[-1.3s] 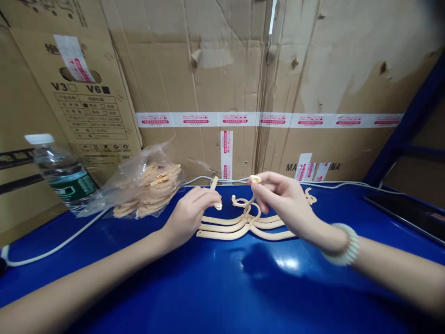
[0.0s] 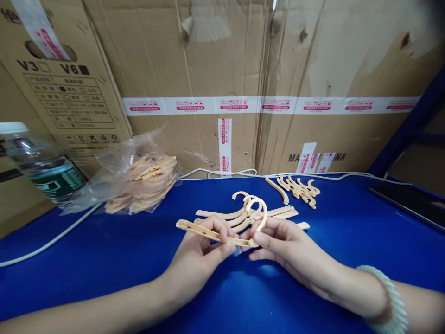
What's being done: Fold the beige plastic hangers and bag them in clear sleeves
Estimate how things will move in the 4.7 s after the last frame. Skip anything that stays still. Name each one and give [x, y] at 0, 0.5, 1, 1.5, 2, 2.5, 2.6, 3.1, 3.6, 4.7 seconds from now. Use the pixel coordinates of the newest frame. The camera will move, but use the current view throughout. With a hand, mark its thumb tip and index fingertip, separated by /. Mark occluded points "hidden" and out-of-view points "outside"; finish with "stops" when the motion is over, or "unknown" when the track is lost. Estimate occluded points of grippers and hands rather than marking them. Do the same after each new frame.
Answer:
beige plastic folding hanger: [212, 234] [216, 250] [227, 240] [228, 237] [226, 236] [225, 235] [225, 235] [223, 234] [242, 254] [238, 249]
beige hanger hook: [261, 212] [264, 216] [257, 221] [247, 206] [243, 203] [242, 203] [243, 202] [231, 216] hidden [236, 212]
beige hanger arm: [280, 189] [280, 189] [280, 189] [280, 187] [274, 185] [258, 170] [255, 179] [271, 201] [267, 217] [275, 222]
left hand: [239, 243]/[224, 245] [244, 251]/[229, 261] [246, 254]/[237, 240] [251, 247]/[242, 243] [249, 244]/[238, 237] [249, 243]/[239, 238] [249, 244]/[239, 238] [250, 250]/[243, 245] [248, 261]/[244, 254] [250, 249]/[240, 247]
right hand: [250, 236]/[247, 236] [250, 240]/[254, 240] [245, 247]/[256, 248] [277, 188]/[273, 187] [283, 188]/[281, 189] [281, 180]/[276, 183] [275, 187]/[272, 189] [256, 225]/[252, 220] [249, 247]/[247, 248] [250, 247]/[246, 247]

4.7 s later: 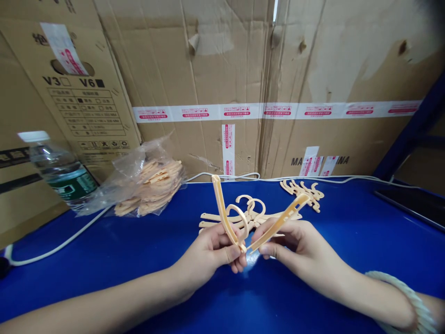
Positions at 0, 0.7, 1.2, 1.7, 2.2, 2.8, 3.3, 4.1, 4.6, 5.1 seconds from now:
beige plastic folding hanger: [243, 249] [245, 258] [244, 247] [241, 232] [249, 226] [253, 226] [248, 219] [247, 208] stops
beige hanger hook: [241, 214] [243, 217] [244, 219] [237, 197] [243, 206] hidden hidden hidden hidden hidden
beige hanger arm: [278, 224] [278, 233] [278, 230] [285, 225] [278, 233] hidden hidden hidden hidden hidden
beige plastic folding hanger: [253, 223] [253, 223] [253, 223] [253, 223] [253, 223] [253, 223] [250, 213] [247, 204] stops
beige plastic folding hanger: [252, 217] [252, 217] [252, 217] [252, 217] [252, 217] [252, 217] [250, 209] [247, 201] stops
beige plastic folding hanger: [250, 212] [250, 212] [250, 212] [250, 212] [250, 212] [250, 212] [247, 205] [245, 197] stops
left hand: [254, 249]/[245, 248] [256, 256]/[244, 254] [255, 253]/[240, 248] [244, 234]/[238, 242] [249, 266]/[239, 317] [249, 290]/[256, 253] [240, 259]/[238, 219] [230, 241]/[240, 231] stops
right hand: [254, 248]/[250, 248] [253, 259]/[254, 259] [247, 258]/[247, 253] [287, 237]/[283, 225] [291, 239]/[295, 237] [285, 224]/[285, 229] [282, 227]/[260, 212] [274, 214]/[263, 213] [272, 214]/[268, 222] [272, 215]/[267, 221]

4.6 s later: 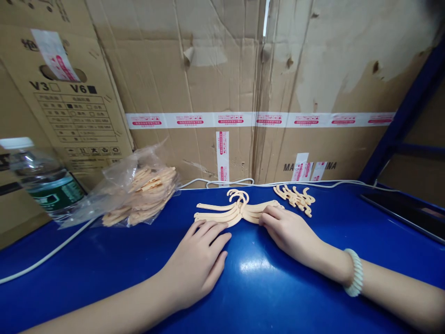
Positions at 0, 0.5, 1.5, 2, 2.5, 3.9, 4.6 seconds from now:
beige plastic folding hanger: [241, 215] [241, 215] [242, 211] [241, 212] [241, 213] [228, 216] [231, 221]
beige plastic folding hanger: [241, 212] [241, 210] [237, 193] stops
beige plastic folding hanger: [241, 208] [241, 207] [238, 194] stops
beige plastic folding hanger: [239, 204] [239, 203] [236, 190] stops
beige hanger end clip: hidden hidden hidden [291, 194] [283, 171] [289, 203] [288, 206]
left hand: [224, 250]/[234, 239] [224, 250]/[234, 239] [219, 247]/[235, 235] [214, 233]/[223, 224] [216, 224]/[220, 226] [204, 226]/[209, 228] [205, 228]/[211, 229]
right hand: [266, 221]/[262, 228] [266, 221]/[262, 228] [287, 191]/[285, 194] [283, 191]/[292, 196] [289, 172]/[297, 183] [282, 207]/[285, 212] [277, 211]/[286, 219]

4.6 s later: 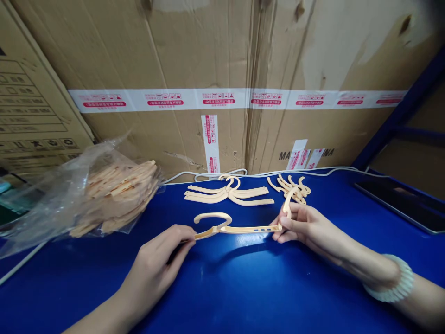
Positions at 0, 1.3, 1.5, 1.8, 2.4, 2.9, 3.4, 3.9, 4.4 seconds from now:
beige plastic folding hanger: [221, 228] [221, 238] [222, 238] [223, 230] [223, 219] stops
beige plastic folding hanger: [229, 196] [229, 196] [229, 196] [229, 196] [229, 196] [229, 197] [228, 196] [237, 189] [225, 206]
beige hanger end clip: [286, 208] [297, 240] [296, 238] [294, 232] [290, 221] stops
left hand: [190, 240]/[198, 241] [192, 248]/[198, 245] [194, 256]/[203, 252] [191, 247]/[204, 252] [192, 246]/[207, 236] [191, 249]/[205, 246] [191, 256]/[209, 257] [190, 255]/[209, 251] [188, 244]/[196, 217]
right hand: [275, 217]/[283, 223] [310, 186]/[314, 187] [280, 238]/[279, 230] [276, 240]/[282, 245] [282, 201]/[281, 207] [278, 211]/[268, 214] [273, 216]/[264, 215] [284, 200]/[281, 195] [273, 222]/[275, 219]

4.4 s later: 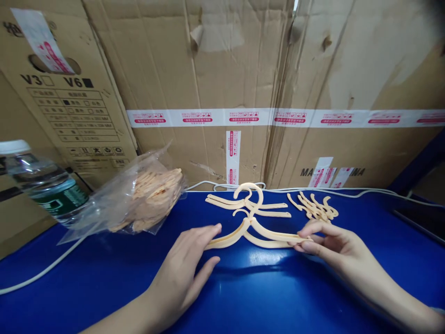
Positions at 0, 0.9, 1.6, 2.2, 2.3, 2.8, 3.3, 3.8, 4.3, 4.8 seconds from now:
beige plastic folding hanger: [250, 219] [243, 225] [244, 226] [243, 227] [243, 227] [245, 237] [248, 244] [244, 226] [240, 224] [239, 237]
beige hanger end clip: hidden [315, 205] [317, 206] [335, 212] [335, 216] [320, 221] [318, 225] [326, 222] [334, 219] [320, 248]
left hand: [211, 252]/[221, 226] [207, 248]/[226, 237] [209, 247]/[227, 236] [206, 247]/[226, 237] [205, 247]/[225, 237] [204, 249]/[225, 243] [205, 251]/[228, 245] [208, 252]/[226, 240] [210, 247]/[216, 246] [210, 253]/[218, 250]
right hand: [298, 241]/[299, 239] [313, 217]/[305, 217] [322, 203]/[322, 205] [311, 220]/[310, 218] [310, 222]/[309, 224] [311, 231]/[312, 238] [305, 237]/[310, 243] [303, 234]/[310, 238] [326, 211]/[320, 219] [321, 215]/[321, 227]

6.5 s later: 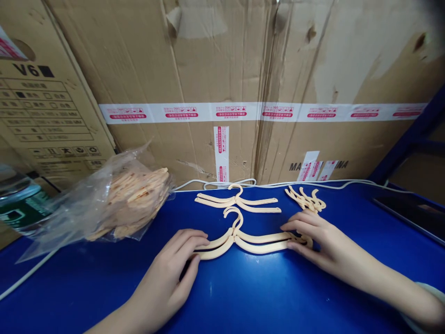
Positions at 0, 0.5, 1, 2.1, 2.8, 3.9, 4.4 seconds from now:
beige plastic folding hanger: [236, 202] [236, 202] [236, 202] [236, 202] [236, 202] [262, 193] [235, 236]
left hand: [198, 254]/[211, 249] [193, 254]/[204, 260] [197, 288]/[213, 301] [202, 279]/[219, 285] [203, 285]/[221, 294] [198, 274]/[220, 270] [201, 260]/[221, 246]
right hand: [288, 241]/[281, 234] [290, 281]/[285, 291] [289, 292]/[282, 303] [288, 286]/[282, 297] [284, 224]/[274, 215] [294, 223]/[294, 227] [298, 224]/[293, 221]

